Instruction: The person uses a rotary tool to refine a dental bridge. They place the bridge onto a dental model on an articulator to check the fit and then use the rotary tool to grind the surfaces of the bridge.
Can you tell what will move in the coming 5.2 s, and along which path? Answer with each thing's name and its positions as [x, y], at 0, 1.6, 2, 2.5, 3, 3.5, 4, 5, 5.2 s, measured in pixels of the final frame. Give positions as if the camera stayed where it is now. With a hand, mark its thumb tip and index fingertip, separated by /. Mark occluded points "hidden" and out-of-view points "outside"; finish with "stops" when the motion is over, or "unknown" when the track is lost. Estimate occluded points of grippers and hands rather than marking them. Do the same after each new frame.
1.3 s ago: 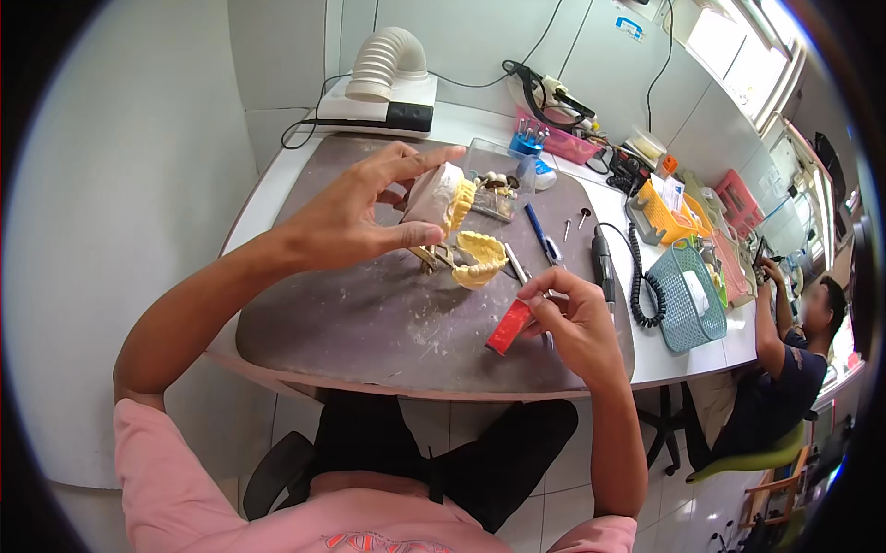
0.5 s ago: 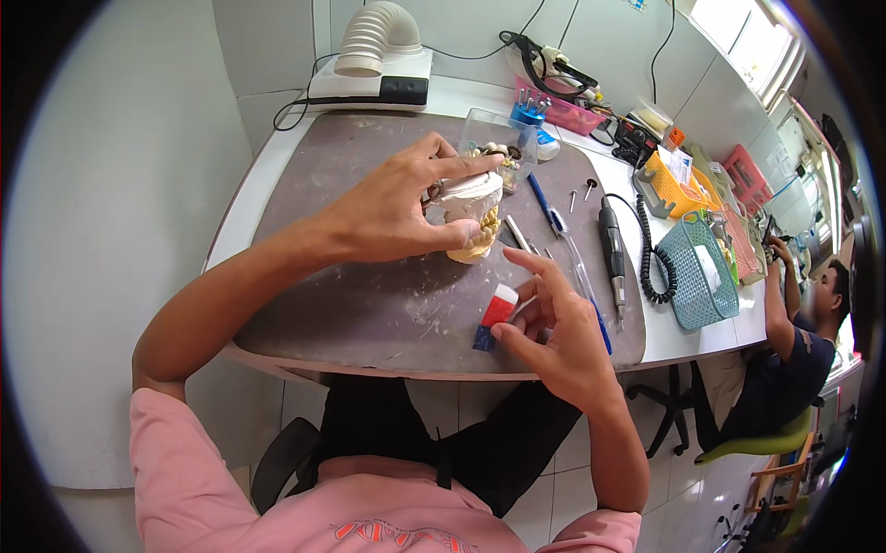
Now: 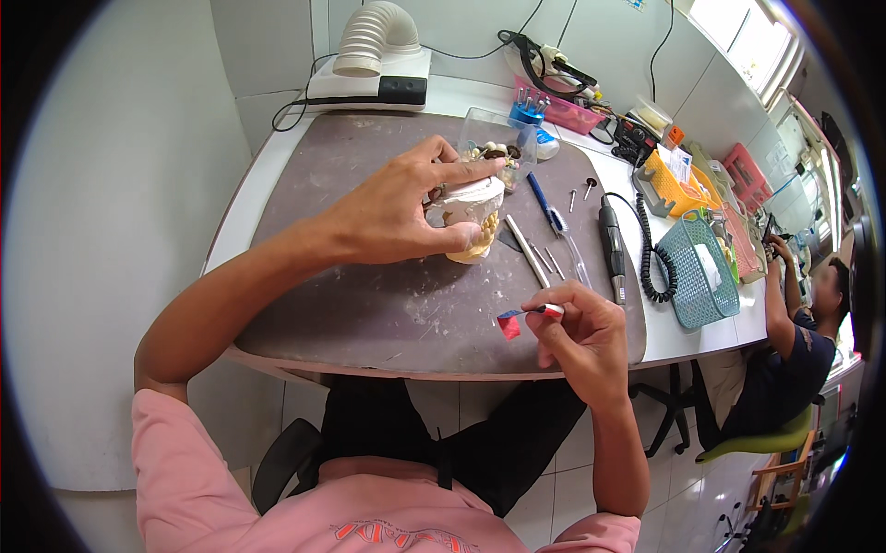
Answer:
red and blue articulating paper strip: [526, 317] [520, 255] [518, 263] [538, 239] [537, 240] [521, 247] [513, 247] [509, 255] [507, 260]
right hand: [533, 324]/[524, 313] [519, 268]/[530, 263] [531, 259]/[518, 241] [541, 241]/[534, 223] [532, 239]/[529, 217] [519, 239]/[513, 221] [515, 240]/[505, 219] [505, 250]/[518, 199] [474, 277]/[495, 204]

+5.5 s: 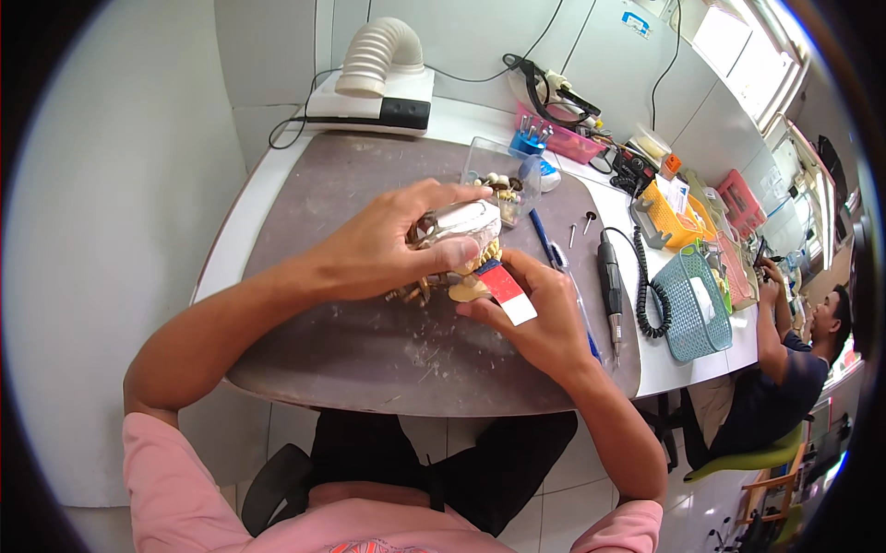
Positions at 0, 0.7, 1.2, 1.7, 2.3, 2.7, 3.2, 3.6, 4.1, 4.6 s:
articulator with yellow dental models: [457, 254] [462, 269] [466, 277] [462, 282] [451, 272] [451, 257] [453, 252] [414, 241] [394, 250] [386, 242]
red and blue articulating paper strip: [505, 289] [507, 245] [501, 254] [510, 270] [502, 287] [491, 295] [475, 301] stops
tooth-colored dental bridge: hidden hidden hidden hidden hidden hidden hidden [461, 270] [437, 278] [439, 276]
left hand: [472, 248]/[477, 198] [474, 236]/[481, 195] [477, 251]/[483, 212] [478, 255]/[482, 204] [475, 265]/[496, 206] [467, 240]/[480, 172] [457, 262]/[484, 175] [366, 214]/[393, 149] [354, 232]/[364, 168] [427, 292]/[448, 201]
right hand: [465, 308]/[482, 264] [494, 295]/[493, 243] [493, 302]/[496, 250] [492, 304]/[493, 250] [468, 310]/[480, 254] [488, 314]/[508, 254] [495, 303]/[518, 251] [480, 286]/[476, 257] [458, 290]/[455, 263] [456, 285]/[453, 262]

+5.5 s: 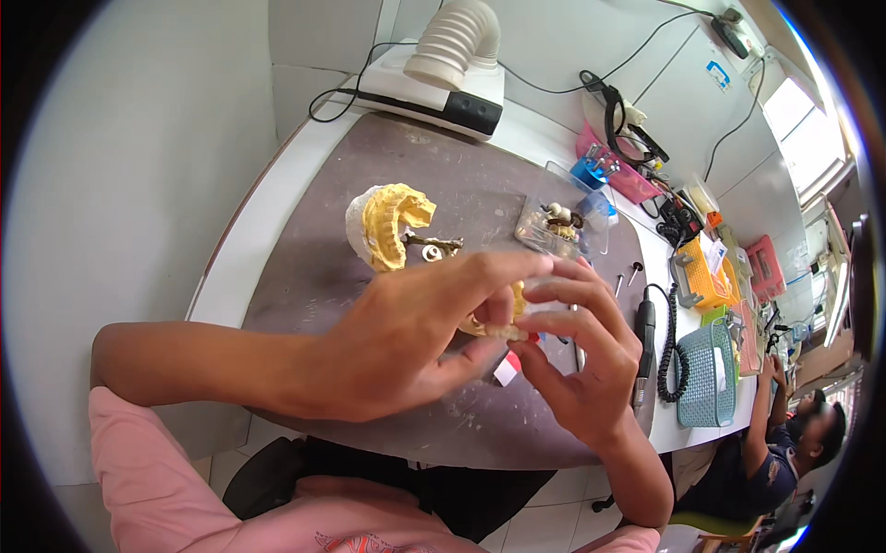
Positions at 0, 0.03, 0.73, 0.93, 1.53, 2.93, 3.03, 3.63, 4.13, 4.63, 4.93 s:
tooth-colored dental bridge: [504, 332] [511, 339] [519, 394] [522, 393] [517, 386] [520, 397] stops
black rotary handpiece with coiled cord: [645, 341] [645, 341] [645, 341] [644, 342] [672, 455] [554, 485] stops
left hand: [495, 346]/[550, 256] [501, 356]/[557, 269] [523, 393]/[529, 375] [519, 388]/[533, 368] [518, 394]/[521, 374] [519, 412]/[511, 390] [519, 411]/[511, 389] [513, 415]/[510, 392] stops
right hand: [518, 343]/[524, 320] [521, 348]/[527, 326] [687, 368]/[681, 381] [627, 377]/[648, 401] [646, 431]/[632, 428] [511, 437]/[551, 438] stops

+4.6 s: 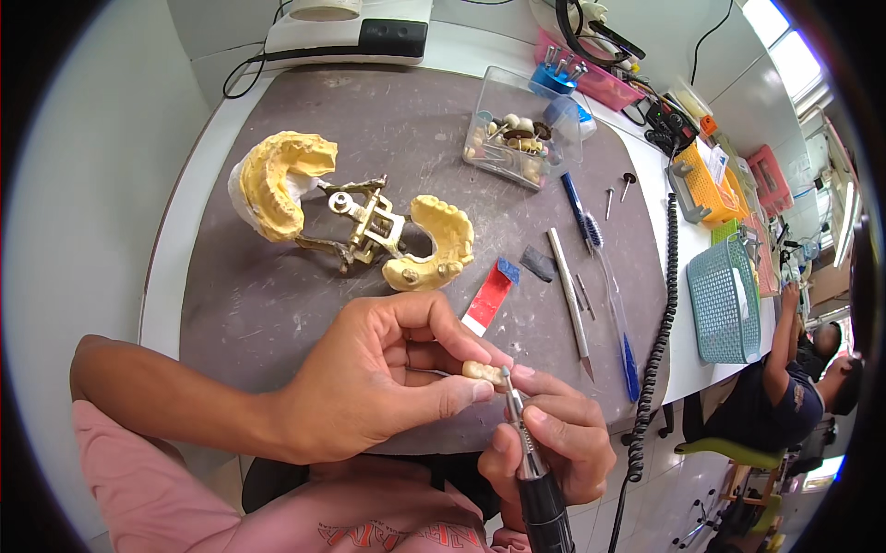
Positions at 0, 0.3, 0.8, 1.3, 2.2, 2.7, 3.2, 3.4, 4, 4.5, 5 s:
black rotary handpiece with coiled cord: [536, 478] [539, 483] [532, 481] [531, 481] [546, 483] stops
left hand: [481, 391]/[478, 364] [478, 395]/[477, 368] [479, 396]/[476, 372] [485, 397]/[478, 370] [481, 393]/[480, 366] [483, 380]/[506, 348] [480, 384]/[497, 356] unknown
right hand: [475, 420]/[527, 418] [479, 423]/[532, 420] [469, 420]/[520, 418] [469, 424]/[517, 421] [486, 429]/[535, 425] [490, 423]/[536, 420] [478, 424]/[525, 422] [476, 436]/[529, 416] [476, 423]/[525, 423] [491, 430]/[538, 428] [481, 432]/[529, 422]

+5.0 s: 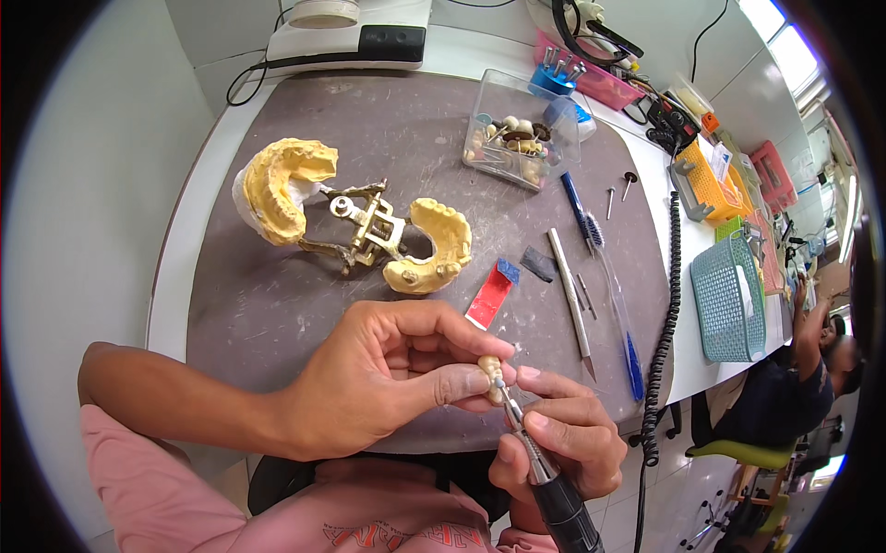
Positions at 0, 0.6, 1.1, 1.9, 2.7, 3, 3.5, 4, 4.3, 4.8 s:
left hand: [485, 381]/[503, 355] [486, 380]/[504, 353] [483, 385]/[502, 354] [473, 399]/[478, 375] stops

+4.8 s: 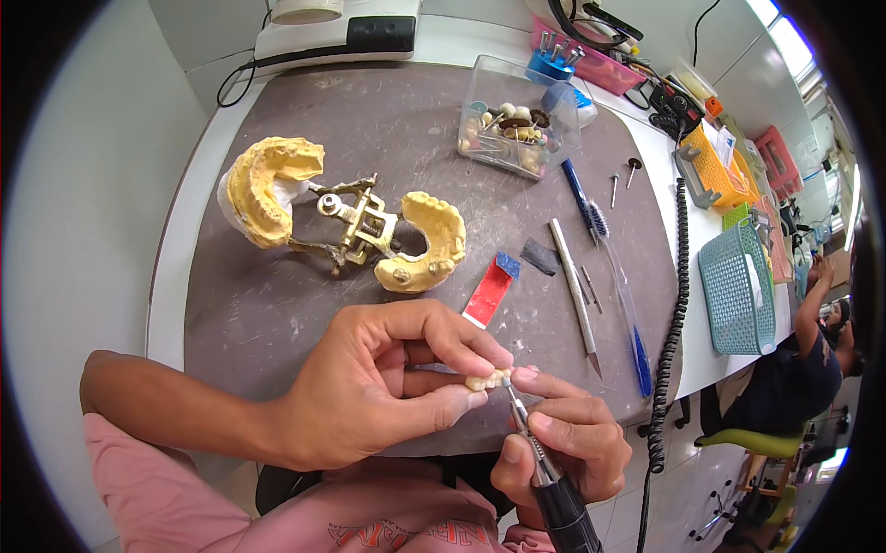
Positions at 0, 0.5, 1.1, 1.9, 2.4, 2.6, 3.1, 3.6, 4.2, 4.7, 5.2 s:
left hand: [470, 406]/[467, 378] [467, 404]/[471, 381] [470, 401]/[476, 375] [479, 383]/[497, 345] [484, 376]/[501, 345] [484, 374]/[495, 345] [482, 374]/[490, 346] [482, 376]/[492, 346] [481, 377]/[491, 348] [481, 380]/[491, 350] [478, 375]/[487, 341]

